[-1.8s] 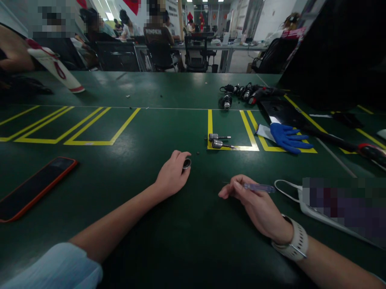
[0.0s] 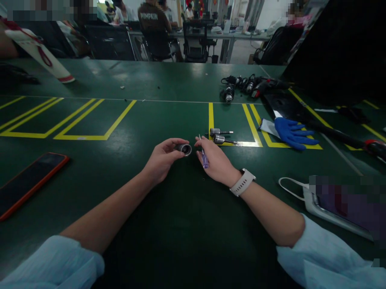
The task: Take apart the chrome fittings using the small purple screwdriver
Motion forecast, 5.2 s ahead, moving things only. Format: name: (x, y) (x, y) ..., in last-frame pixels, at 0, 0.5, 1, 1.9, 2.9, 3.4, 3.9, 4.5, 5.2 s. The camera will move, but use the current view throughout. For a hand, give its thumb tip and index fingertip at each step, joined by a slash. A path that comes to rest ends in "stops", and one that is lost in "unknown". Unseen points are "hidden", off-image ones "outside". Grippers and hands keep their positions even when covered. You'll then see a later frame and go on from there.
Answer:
small purple screwdriver: (204, 156) (204, 187) (243, 181) (234, 180) (245, 177) (242, 203) (238, 214) (255, 207) (225, 182)
chrome cylindrical fitting with shaft: (185, 149) (182, 151) (189, 155) (193, 158) (199, 168) (201, 173) (200, 176) (194, 170) (192, 163)
left hand: (186, 154)/(187, 143) (185, 154)/(186, 144) (192, 160)/(192, 146) (196, 163)/(196, 151) (202, 173)/(204, 157) (204, 179)/(208, 166) (202, 178)/(207, 171) (200, 170)/(200, 163) (197, 162)/(196, 155)
right hand: (197, 155)/(192, 149) (197, 186)/(189, 180) (224, 176)/(218, 180) (218, 179)/(216, 184) (229, 175)/(228, 179) (220, 193)/(215, 190) (216, 201)/(209, 198) (228, 190)/(223, 190) (213, 180)/(210, 183)

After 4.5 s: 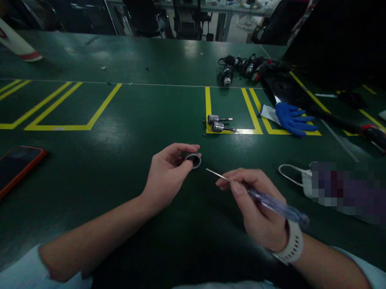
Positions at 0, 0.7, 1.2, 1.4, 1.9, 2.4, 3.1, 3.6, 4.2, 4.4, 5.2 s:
small purple screwdriver: (262, 198) (226, 172) (244, 173) (247, 184) (235, 191) (234, 199) (236, 173) (222, 174) (252, 170) (245, 180) (235, 195)
chrome cylindrical fitting with shaft: (192, 161) (189, 153) (190, 153) (193, 156) (198, 163) (197, 165) (186, 147) (186, 146) (192, 151) (196, 155) (198, 162)
left hand: (198, 160)/(199, 153) (195, 152)/(193, 144) (194, 153)/(194, 142) (197, 157)/(199, 144) (202, 164)/(205, 151) (201, 163)/(206, 154) (191, 151)/(191, 139) (190, 149)/(185, 138) (196, 154)/(196, 139) (200, 160)/(202, 143) (198, 161)/(206, 151)
right hand: (230, 182)/(225, 181) (212, 170)/(210, 174) (224, 171)/(219, 174) (225, 176)/(219, 171) (216, 182)/(208, 175) (216, 186)/(206, 181) (216, 171)/(212, 173) (208, 172)/(204, 175) (232, 166)/(228, 170) (224, 175)/(218, 171) (215, 184)/(203, 178)

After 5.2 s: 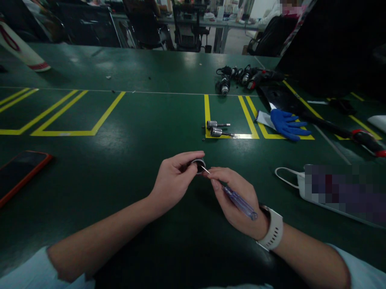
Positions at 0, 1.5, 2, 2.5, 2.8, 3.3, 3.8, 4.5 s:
small purple screwdriver: (232, 195) (252, 194) (278, 179) (261, 198) (260, 193) (259, 191) (259, 185) (257, 186)
chrome cylindrical fitting with shaft: (198, 165) hidden (208, 162) (214, 170) stops
right hand: (214, 185)/(203, 179) (230, 195)/(223, 194) (270, 171)/(267, 178) (247, 195)/(246, 197) (243, 189)/(244, 194) (244, 188)/(243, 192) (247, 180)/(245, 185) (244, 181)/(243, 188)

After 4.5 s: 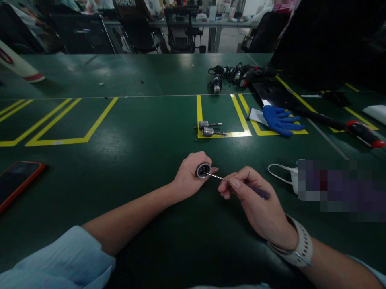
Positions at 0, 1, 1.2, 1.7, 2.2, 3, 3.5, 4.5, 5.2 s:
small purple screwdriver: (244, 185) (243, 182) (243, 183) (242, 181) (240, 183) (244, 182) (240, 179) (244, 177) (242, 176)
right hand: (232, 181)/(231, 188) (232, 178)/(231, 185) (232, 177)/(231, 184) (232, 175)/(232, 183) (230, 181)/(227, 183) (233, 177)/(231, 184) (233, 173)/(233, 182) (234, 172)/(236, 181) (234, 169)/(236, 178)

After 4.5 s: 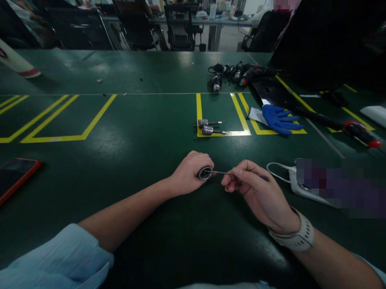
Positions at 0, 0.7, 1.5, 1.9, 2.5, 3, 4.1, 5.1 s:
small purple screwdriver: (244, 175) (242, 174) (241, 175) (245, 186) (242, 179) (241, 181) (242, 182) (252, 189)
chrome cylindrical fitting with shaft: (205, 173) (204, 171) (203, 170) (205, 172) (204, 170) (203, 170) (201, 169) (176, 144)
left hand: (214, 174)/(209, 175) (215, 173)/(208, 174) (214, 171)/(208, 173) (214, 173)/(210, 173) (215, 170)/(208, 171) (214, 171)/(208, 172) (215, 170)/(207, 172) (195, 142)/(188, 143)
right hand: (233, 170)/(235, 179) (233, 167)/(236, 176) (234, 169)/(237, 178) (232, 183)/(232, 188) (232, 172)/(234, 181) (231, 176)/(231, 183) (233, 178)/(234, 185) (241, 184)/(236, 182)

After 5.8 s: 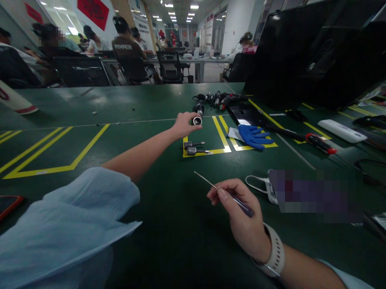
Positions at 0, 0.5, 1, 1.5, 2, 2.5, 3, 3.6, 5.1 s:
small purple screwdriver: (230, 197) (237, 189) (238, 190) (233, 193) (228, 191) (219, 200) (217, 201) (219, 203) (177, 167)
chrome cylindrical fitting with shaft: (197, 121) (213, 124) (213, 127) (209, 128) stops
chrome cylindrical fitting with shaft: (192, 151) (192, 151) (192, 151) (192, 151) (160, 179) (155, 185) (153, 187) (165, 188) (149, 172)
left hand: (201, 128)/(200, 121) (213, 131)/(217, 125) (211, 128)/(210, 121) (196, 157)/(195, 149) (163, 182)/(163, 173) (155, 187)/(164, 175) (162, 192)/(168, 178) (163, 198)/(173, 179) (153, 176)/(153, 163)
right hand: (220, 191)/(215, 193) (227, 185)/(220, 186) (227, 184)/(221, 186) (222, 186)/(218, 188) (218, 186)/(214, 188) (209, 195)/(206, 197) (208, 196)/(205, 198) (209, 198)/(205, 200) (172, 171)/(171, 165)

